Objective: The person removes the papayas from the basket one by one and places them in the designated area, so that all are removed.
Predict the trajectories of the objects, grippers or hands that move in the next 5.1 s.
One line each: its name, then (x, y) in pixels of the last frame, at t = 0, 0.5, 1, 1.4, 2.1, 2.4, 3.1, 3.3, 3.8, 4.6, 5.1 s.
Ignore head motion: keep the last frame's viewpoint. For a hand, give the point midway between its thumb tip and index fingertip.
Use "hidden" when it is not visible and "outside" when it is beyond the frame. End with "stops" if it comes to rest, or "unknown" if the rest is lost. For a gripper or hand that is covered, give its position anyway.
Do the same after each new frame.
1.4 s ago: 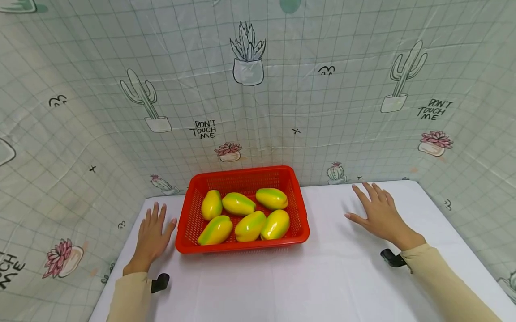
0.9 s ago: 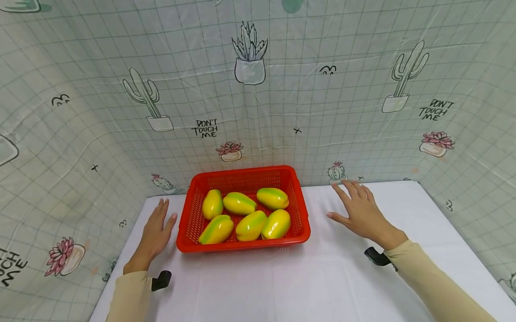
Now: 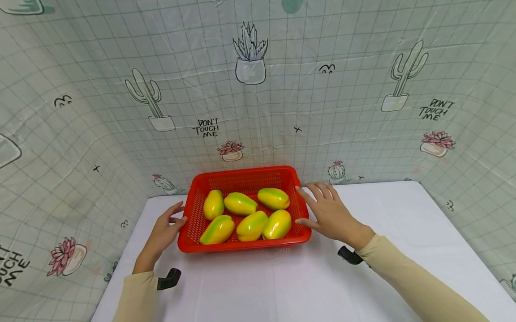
yellow-green papaya: (277, 224) (277, 224) (277, 224) (277, 224) (273, 224) (274, 224) (277, 223) (278, 221) (281, 203) (325, 188) (333, 193)
right hand: (299, 204) (288, 205) (278, 209) (276, 214) (275, 223) (275, 223) (277, 223) (277, 220) (281, 206) (325, 192) (334, 195)

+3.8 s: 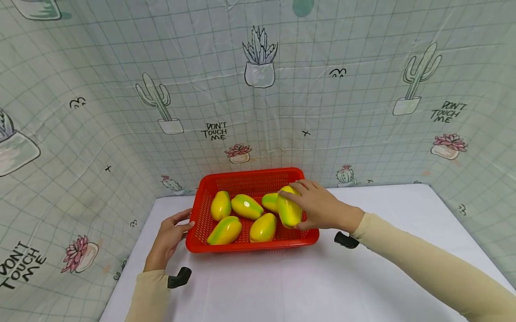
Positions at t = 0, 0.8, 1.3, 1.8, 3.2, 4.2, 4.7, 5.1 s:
yellow-green papaya: (289, 207) (335, 192) (343, 196) (343, 204) (341, 207) (337, 210) stops
right hand: (289, 209) (333, 195) (343, 198) (344, 204) (343, 208) (337, 201) (315, 192) (299, 193)

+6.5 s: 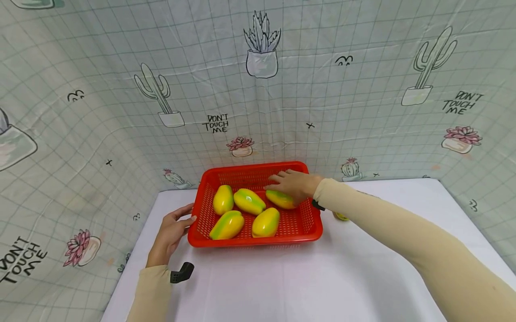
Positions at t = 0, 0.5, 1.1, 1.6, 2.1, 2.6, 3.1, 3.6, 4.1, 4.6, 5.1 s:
yellow-green papaya: (282, 198) (282, 198) (285, 202) (287, 205) (283, 196) (294, 178) (323, 178) (355, 183) (375, 194) (374, 201) (372, 202)
right hand: (280, 197) (280, 201) (286, 203) (286, 207) (280, 197) (291, 183) (320, 182) (351, 185) (370, 195) (369, 200) (367, 201)

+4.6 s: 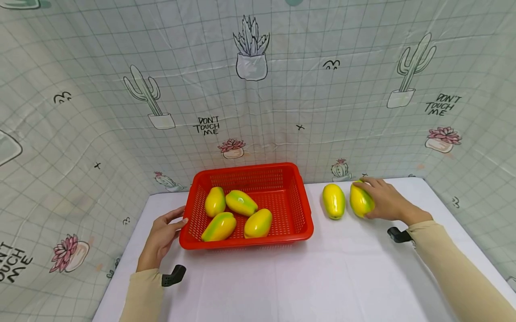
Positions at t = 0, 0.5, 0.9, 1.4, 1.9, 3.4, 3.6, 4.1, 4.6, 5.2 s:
right hand: (358, 199) (356, 200) (356, 202) (355, 201) (347, 194) (278, 197) (273, 199) (263, 207) (259, 219) (259, 225)

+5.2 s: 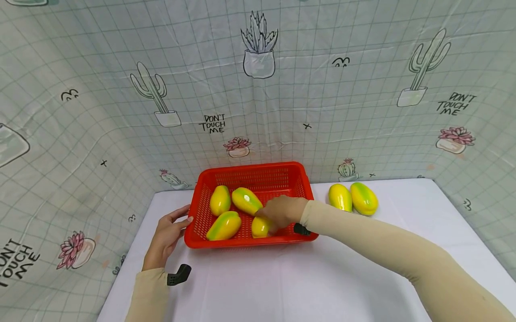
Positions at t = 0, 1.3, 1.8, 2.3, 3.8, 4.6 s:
yellow-green papaya: (263, 224) (278, 212) (296, 194) (328, 187) (398, 198) (394, 203)
right hand: (265, 225) (277, 216) (293, 199) (325, 192) (393, 199) (392, 204)

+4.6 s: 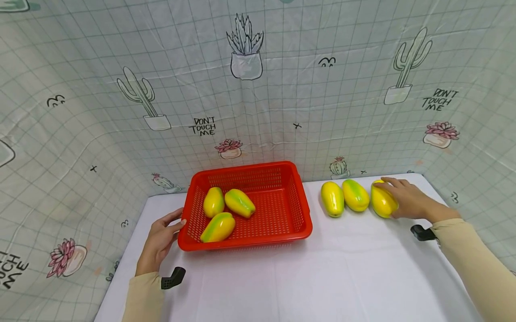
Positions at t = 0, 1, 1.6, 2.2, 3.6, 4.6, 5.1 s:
right hand: (382, 200) (380, 202) (380, 200) (356, 190) (276, 194) (251, 200) (242, 203)

